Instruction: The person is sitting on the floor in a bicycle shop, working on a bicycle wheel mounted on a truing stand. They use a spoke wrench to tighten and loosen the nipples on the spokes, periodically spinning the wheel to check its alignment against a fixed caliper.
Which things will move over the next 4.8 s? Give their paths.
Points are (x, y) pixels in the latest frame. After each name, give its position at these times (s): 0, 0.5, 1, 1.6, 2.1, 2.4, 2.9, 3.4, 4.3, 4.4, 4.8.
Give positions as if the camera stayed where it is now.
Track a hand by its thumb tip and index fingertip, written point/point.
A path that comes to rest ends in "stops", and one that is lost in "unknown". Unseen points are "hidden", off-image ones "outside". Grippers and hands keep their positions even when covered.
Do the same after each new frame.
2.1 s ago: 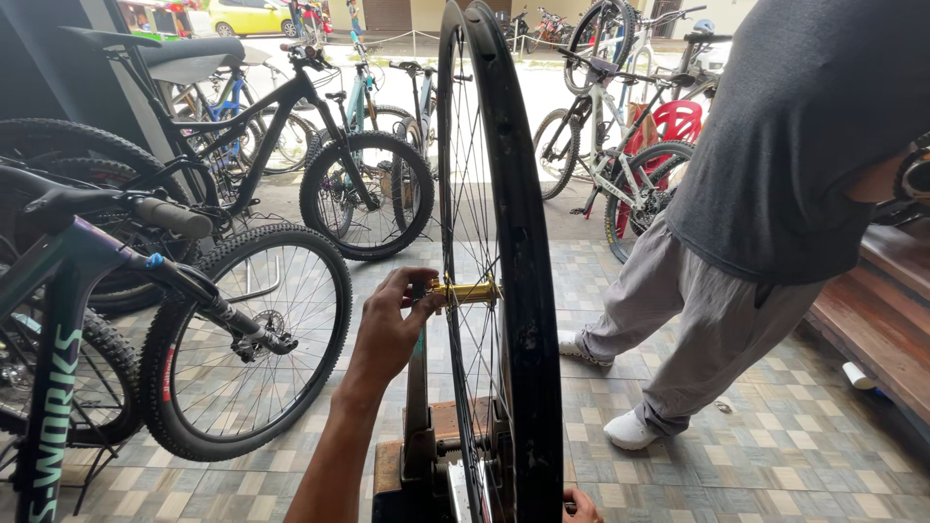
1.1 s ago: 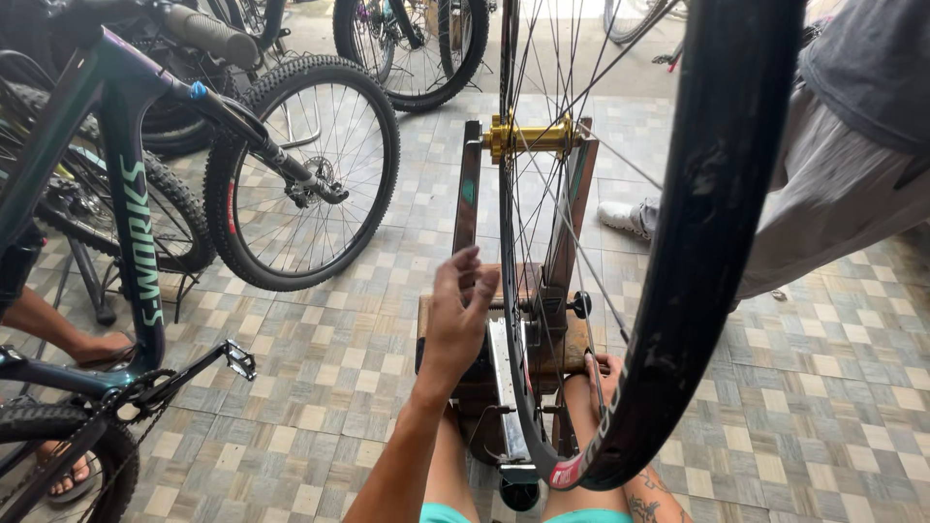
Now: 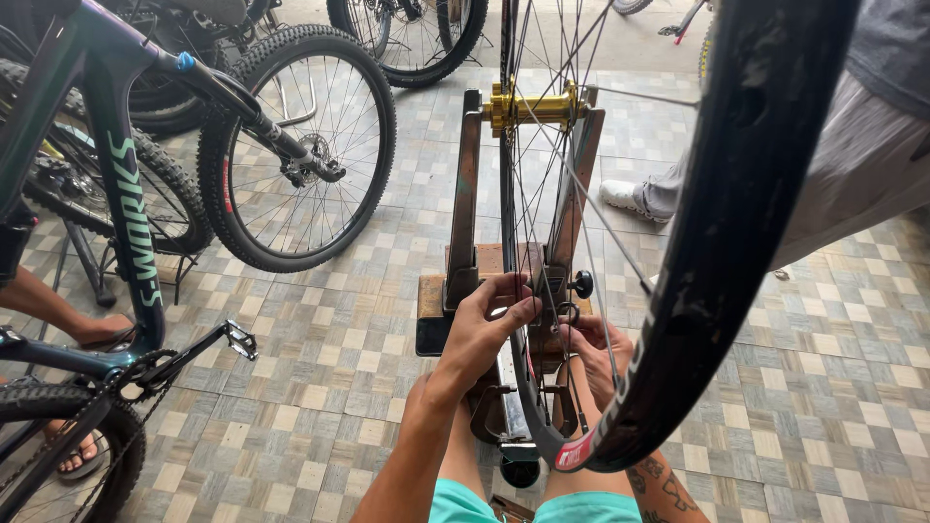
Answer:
small black loop spoke wrench: (567, 317) (532, 320) (522, 328) (532, 318) (529, 318) (526, 332) (536, 310) (542, 347) (530, 346) (531, 346) (570, 324)
left hand: (534, 304)/(527, 282) (537, 320)/(526, 291) (513, 307)/(521, 303) (526, 320)/(514, 317) (527, 317)/(522, 306) (527, 345)/(517, 328) (521, 308)/(517, 297) (533, 309)/(520, 274) (542, 348)/(510, 355) (540, 346)/(509, 357) (541, 351)/(517, 292)
right hand: (566, 328)/(567, 321) (539, 332)/(535, 327) (530, 345)/(528, 315) (540, 335)/(535, 326) (525, 357)/(528, 335) (523, 357)/(535, 335) (549, 330)/(543, 323) (552, 364)/(545, 350) (544, 370)/(545, 342) (541, 367)/(537, 355) (575, 343)/(574, 333)

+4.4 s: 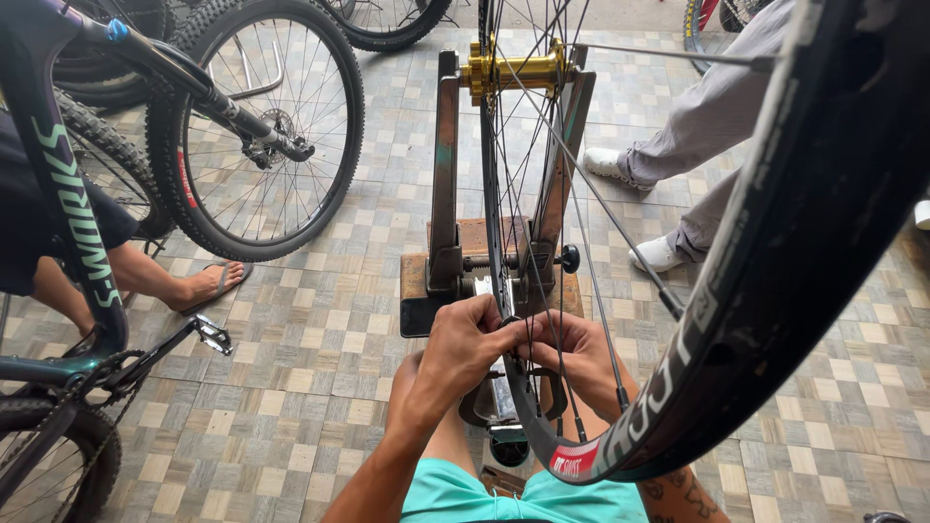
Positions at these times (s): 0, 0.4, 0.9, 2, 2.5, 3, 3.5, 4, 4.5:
black bicycle wheel with gold hub: (545, 102) (545, 103) (534, 101) (449, 83) (435, 83) (449, 90) (531, 98) (555, 108) (557, 115)
small black loop spoke wrench: (516, 324) (555, 301) (527, 332) hidden hidden hidden hidden (515, 304) (542, 320)
left hand: (525, 324)/(493, 336) (526, 332)/(499, 270) (514, 309)/(497, 256) outside outside (369, 150)/(352, 165) (505, 308)/(502, 302) (522, 296)/(507, 277) (528, 304)/(511, 255)
right hand: (526, 346)/(523, 332) (561, 320)/(559, 309) (531, 360)/(526, 341) (472, 317)/(482, 289) (464, 324)/(472, 296) (475, 326)/(481, 297) (527, 327)/(525, 314) (526, 320)/(521, 305) (547, 334)/(549, 324)

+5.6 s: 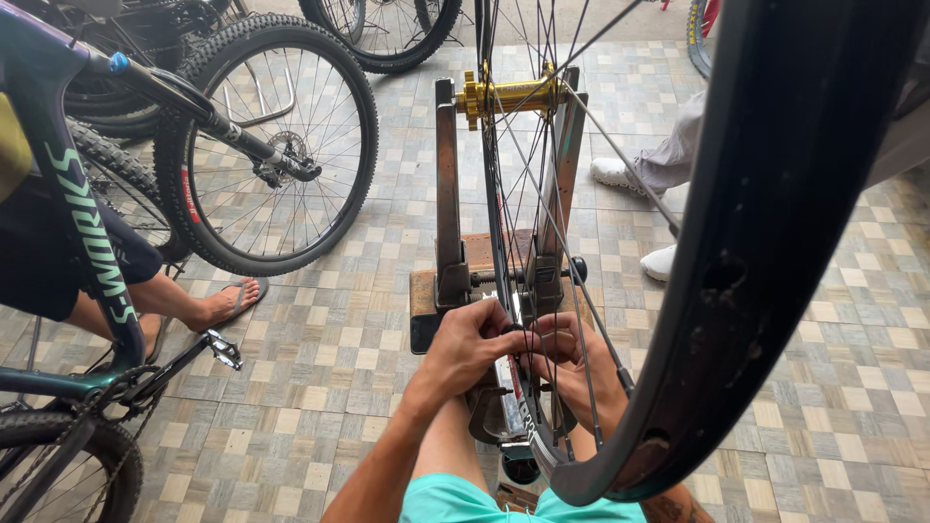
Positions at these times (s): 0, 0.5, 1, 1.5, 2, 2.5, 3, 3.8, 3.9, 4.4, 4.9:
small black loop spoke wrench: (520, 336) (546, 312) (529, 346) (514, 339) (522, 318) (528, 345) (534, 339) (549, 304) (543, 333) (530, 347) (521, 340)
left hand: (525, 336)/(503, 337) (518, 333)/(511, 293) (519, 323)/(499, 274) (517, 352)/(509, 335) (516, 327)/(503, 298) (520, 313)/(512, 275) (529, 331)/(530, 325) (514, 314)/(507, 284) (514, 315)/(507, 281) (522, 316)/(497, 270) (521, 347)/(510, 341)
right hand: (529, 358)/(533, 329) (553, 333)/(552, 319) (534, 366)/(531, 351) (521, 367)/(522, 349) (535, 336)/(533, 322) (536, 363)/(534, 350) (533, 357)/(540, 340) (553, 323)/(551, 311) (549, 347)/(545, 331) (537, 367)/(533, 349) (528, 366)/(535, 338)

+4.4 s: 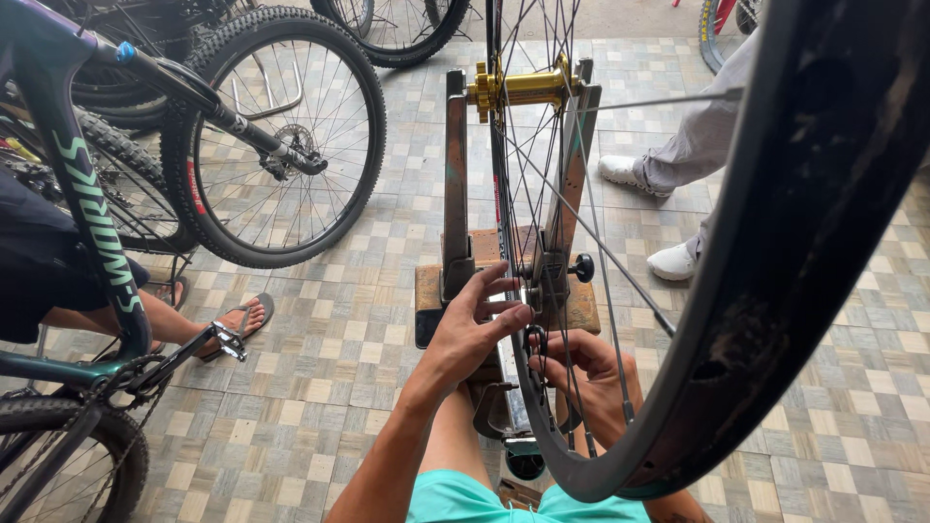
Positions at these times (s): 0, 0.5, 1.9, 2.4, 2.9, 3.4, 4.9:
small black loop spoke wrench: (535, 343) (525, 336) (526, 333) (525, 327) (548, 289) (537, 339) (545, 330)
left hand: (527, 312)/(503, 266) (525, 343)/(514, 337) (523, 310)/(505, 297) (529, 334)/(519, 329) (508, 300)/(514, 278) (527, 308)/(509, 264) (527, 311)/(518, 278)
right hand: (541, 363)/(537, 345) (532, 362)/(540, 334) (533, 354)/(533, 335) (536, 354)/(542, 327) (557, 310)/(552, 300) (546, 359)/(542, 341) (551, 348)/(548, 336)

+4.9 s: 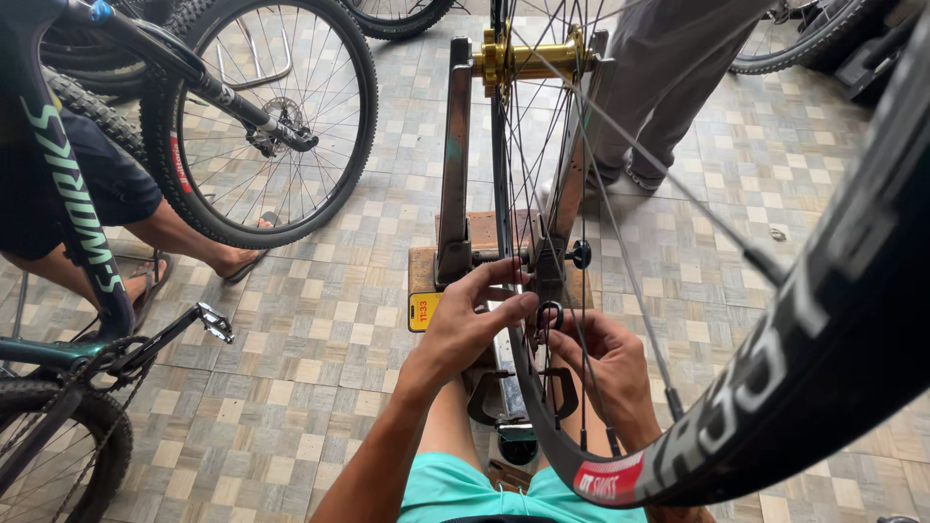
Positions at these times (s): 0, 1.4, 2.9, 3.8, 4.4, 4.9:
small black loop spoke wrench: (548, 317) (570, 279) (556, 276) (523, 316) (549, 275) (533, 322)
left hand: (532, 298)/(521, 263) (522, 285)/(517, 251) (524, 297)/(519, 265) (524, 322)/(516, 315) (517, 287)/(514, 260) (520, 282)/(510, 243)
right hand: (553, 336)/(550, 323) (565, 298)/(563, 285) (560, 296)/(558, 287) (526, 339)/(535, 316) (554, 295)/(552, 286) (538, 340)/(534, 324)

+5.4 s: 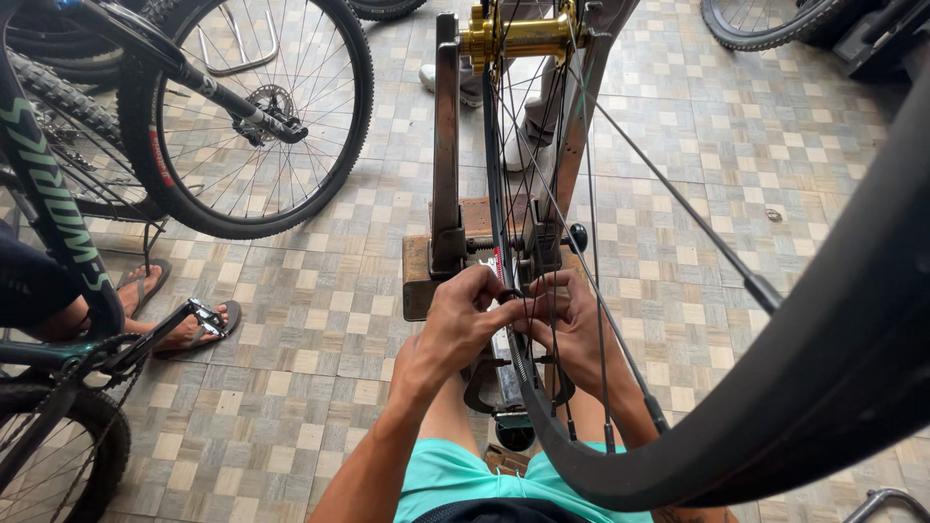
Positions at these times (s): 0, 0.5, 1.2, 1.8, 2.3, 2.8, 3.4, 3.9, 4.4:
small black loop spoke wrench: (513, 301) (547, 268) (526, 309) (522, 309) (519, 305) (528, 284) (529, 319) (524, 297) (563, 259)
left hand: (525, 303)/(499, 300) (522, 295)/(510, 253) (523, 280)/(502, 236) (523, 280)/(494, 247) (518, 298)/(510, 296) (529, 287)/(506, 284) (516, 277)/(499, 235) (526, 301)/(502, 307) (530, 294)/(521, 262)
right hand: (521, 320)/(533, 291) (549, 292)/(549, 280) (525, 330)/(530, 322) (524, 333)/(529, 317) (520, 331)/(528, 323) (537, 298)/(531, 285) (535, 339)/(529, 323) (527, 324)/(537, 290) (561, 281)/(564, 268)

